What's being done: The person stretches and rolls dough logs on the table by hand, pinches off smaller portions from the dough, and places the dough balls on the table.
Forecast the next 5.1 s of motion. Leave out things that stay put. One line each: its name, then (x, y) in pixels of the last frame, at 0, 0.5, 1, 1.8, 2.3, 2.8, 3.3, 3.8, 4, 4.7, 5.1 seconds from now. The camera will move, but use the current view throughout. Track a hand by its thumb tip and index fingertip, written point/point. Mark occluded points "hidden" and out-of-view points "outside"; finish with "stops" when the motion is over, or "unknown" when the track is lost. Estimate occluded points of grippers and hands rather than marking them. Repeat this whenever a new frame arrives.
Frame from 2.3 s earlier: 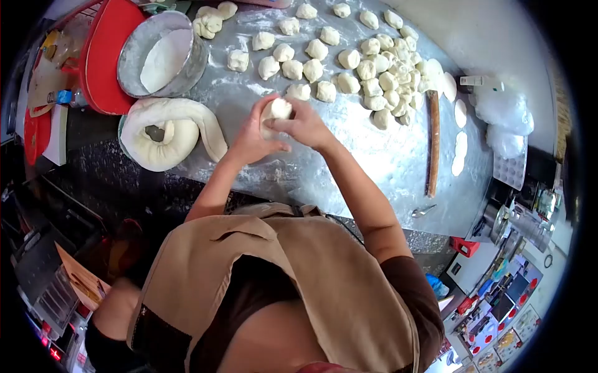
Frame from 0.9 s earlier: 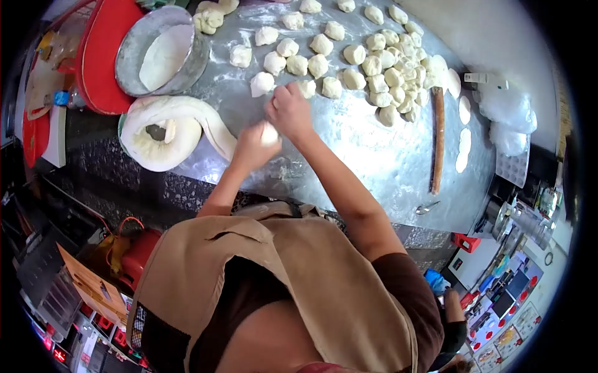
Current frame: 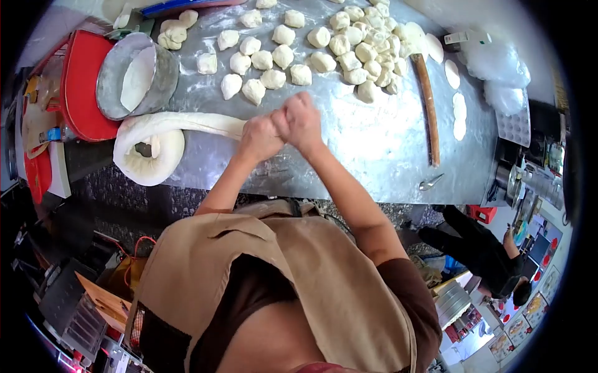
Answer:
long dough log: (182, 121) (171, 122) (177, 126) (163, 148) (244, 142) (228, 155) (192, 148) (165, 150) (165, 152) (164, 149) (176, 152)
dough ball: hidden (283, 120) (288, 110) (295, 96) stops
dough ball: hidden hidden hidden hidden hidden hidden hidden (277, 136) (271, 144) (278, 107) (278, 107)
dough ball: hidden hidden hidden hidden hidden hidden hidden hidden hidden (237, 137) (275, 150)
left hand: (287, 134)/(282, 123) (283, 148)/(275, 116) (279, 145)/(273, 134) (255, 156)/(251, 143) (235, 149)/(236, 136) (196, 179)/(200, 169) (262, 162)/(264, 144) (272, 154)/(271, 124) (272, 161)/(271, 138) (253, 143)/(252, 133) (280, 161)/(278, 138)
right hand: (274, 112)/(282, 105) (266, 138)/(266, 118) (272, 115)/(279, 112) (360, 174)/(360, 170) (392, 145)/(401, 145) (334, 125)/(333, 125) (307, 125)/(316, 118) (248, 137)/(264, 129) (254, 145)/(267, 134) (257, 146)/(259, 122) (268, 148)/(278, 133)

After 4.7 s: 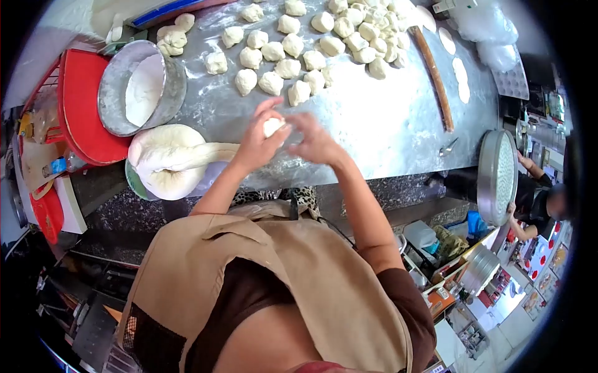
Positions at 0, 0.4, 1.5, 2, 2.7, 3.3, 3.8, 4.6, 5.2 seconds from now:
long dough log: (192, 155) (204, 155) (201, 157) (197, 156) (192, 157) (182, 158) (181, 159) (172, 159) (167, 161)
dough ball: (273, 127) (310, 132) (345, 91) stops
dough ball: hidden hidden hidden (290, 136) (308, 123) (322, 112) stops
dough ball: hidden hidden hidden hidden hidden (285, 130) (293, 126) (304, 120) (304, 120)
dough ball: hidden hidden hidden hidden hidden hidden (278, 164) (284, 134) (289, 112)
left hand: (289, 132)/(284, 122) (317, 147)/(311, 123) (309, 151)/(306, 136) (305, 149)/(298, 134) (290, 148)/(288, 133) (282, 152)/(275, 127) (277, 161)/(272, 150) (255, 145)/(249, 135) (244, 153)/(235, 133)
right hand: (289, 136)/(287, 111) (308, 133)/(315, 117) (297, 138)/(305, 131) (279, 149)/(281, 131) (281, 131)/(285, 128) (271, 148)/(273, 125) (290, 119)/(295, 111) (242, 131)/(251, 123) (234, 148)/(236, 133)

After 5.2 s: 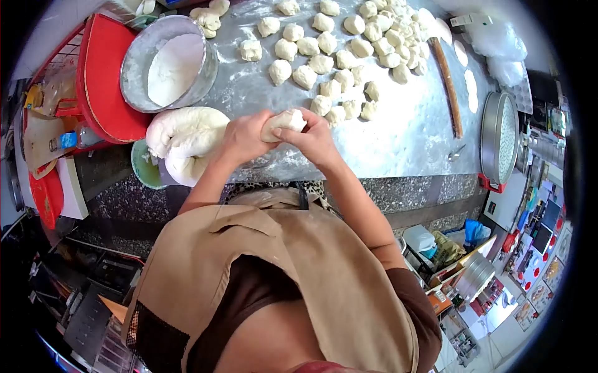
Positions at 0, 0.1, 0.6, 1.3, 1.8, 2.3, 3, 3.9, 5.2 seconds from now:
long dough log: (194, 143) (196, 142) (191, 144) (188, 144) (193, 141) (202, 157) (285, 123) (263, 125) (263, 125)
dough ball: (290, 121) (291, 123) (298, 94) (301, 100) stops
dough ball: hidden hidden (257, 131) (258, 125) (291, 73) (258, 87) stops
left hand: (283, 140)/(274, 119) (281, 137)/(274, 118) (276, 134)/(265, 128) (258, 134)/(253, 116) (249, 149)/(240, 142) (279, 165)/(250, 111) (280, 133)/(283, 109) (203, 222)/(199, 225) (220, 245)/(229, 251)
right hand: (277, 133)/(280, 118) (275, 132)/(282, 116) (282, 119)/(287, 92) (236, 125)/(244, 117) (264, 79)/(273, 69) (240, 152)/(235, 130) (411, 132)/(405, 129) (329, 160)/(327, 149) (341, 158)/(340, 154)

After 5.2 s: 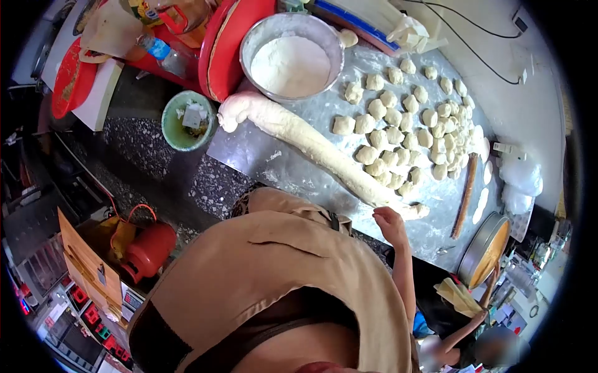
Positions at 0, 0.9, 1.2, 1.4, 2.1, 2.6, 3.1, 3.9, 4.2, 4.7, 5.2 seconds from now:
squarish dough ball: (353, 93) (353, 93) (353, 93) (353, 93) (353, 93) (353, 93) (353, 93) (353, 93) (353, 93) (356, 91) (367, 100)
dough ball: (364, 124) (364, 124) (364, 124) (364, 124) (364, 124) (364, 124) (364, 124) (374, 136) hidden hidden hidden
dough ball: (377, 109) (377, 109) (377, 109) (377, 109) (377, 109) (377, 109) (377, 109) (377, 109) (363, 104) hidden hidden
dough ball: (410, 142) (410, 142) (410, 142) (410, 142) (410, 142) (410, 142) (410, 142) (410, 142) (411, 141) (413, 124) hidden
dough ball: (406, 188) (406, 188) (406, 188) (406, 188) (406, 188) (406, 188) (406, 188) (406, 188) (411, 188) (426, 174) (423, 175)
left hand: (220, 235)/(224, 243) (274, 97)/(277, 90) (281, 85)/(283, 80) (286, 84)/(289, 79) (294, 89)/(296, 88) (283, 91)/(282, 83) (298, 88)/(294, 78) (372, 162)/(384, 157) (378, 139)/(392, 129) (367, 132)/(381, 123) (376, 183)/(390, 174)
right hand: (375, 215)/(374, 212) (300, 95)/(298, 91) (313, 85)/(312, 72) (430, 143)/(427, 137) (436, 115)/(435, 113) (281, 86)/(279, 85) (385, 84)/(383, 77) (403, 179)/(400, 169) (392, 156)/(403, 141) (388, 143)/(400, 124) (400, 167)/(418, 163)

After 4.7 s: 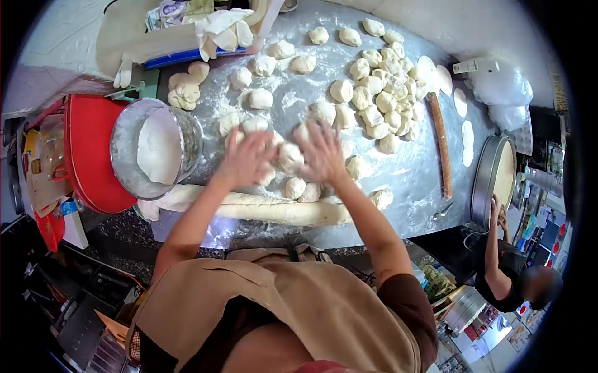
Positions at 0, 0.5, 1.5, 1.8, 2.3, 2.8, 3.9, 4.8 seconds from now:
long dough log: (266, 209) (266, 209) (269, 210) (284, 209) (291, 172) (316, 169) (298, 186) (274, 197)
squarish dough ball: (230, 124) (247, 125) hidden hidden hidden hidden hidden hidden
left hand: (263, 160)/(272, 142) (301, 206)/(314, 188) (258, 220)/(262, 194) (276, 220)/(274, 193) (245, 230)/(236, 204) (390, 222)/(393, 195) (281, 190)/(281, 167) (271, 217)/(269, 215)
right hand: (293, 157)/(298, 128) (324, 173)/(348, 155) (287, 209)/(297, 185) (309, 208)/(321, 188) (407, 200)/(416, 191) (431, 231)/(428, 223) (356, 182)/(368, 165) (305, 173)/(286, 170)

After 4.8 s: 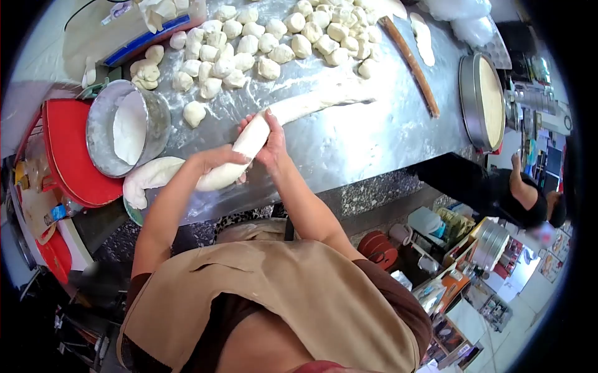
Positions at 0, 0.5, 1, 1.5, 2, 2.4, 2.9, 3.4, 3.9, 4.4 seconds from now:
long dough log: (249, 145) (250, 160) (300, 159) (338, 155) (303, 137) (300, 149) (303, 148) (293, 106) (299, 155) (251, 146)
left hand: (247, 160)/(248, 163) (218, 193)/(214, 169) (276, 189)/(286, 196) (274, 201)/(271, 189) (299, 160)/(294, 133) (294, 156)/(294, 134) (240, 163)/(235, 141) (332, 113)/(328, 86) (302, 168)/(298, 167) (168, 195)/(165, 178)
right hand: (272, 110)/(254, 115) (335, 111)/(321, 107) (366, 97)/(350, 91) (460, 104)/(454, 97) (362, 132)/(378, 115) (332, 143)/(339, 121) (360, 146)/(369, 126) (357, 121)/(346, 123) (375, 108)/(370, 110) (358, 118)/(352, 116)

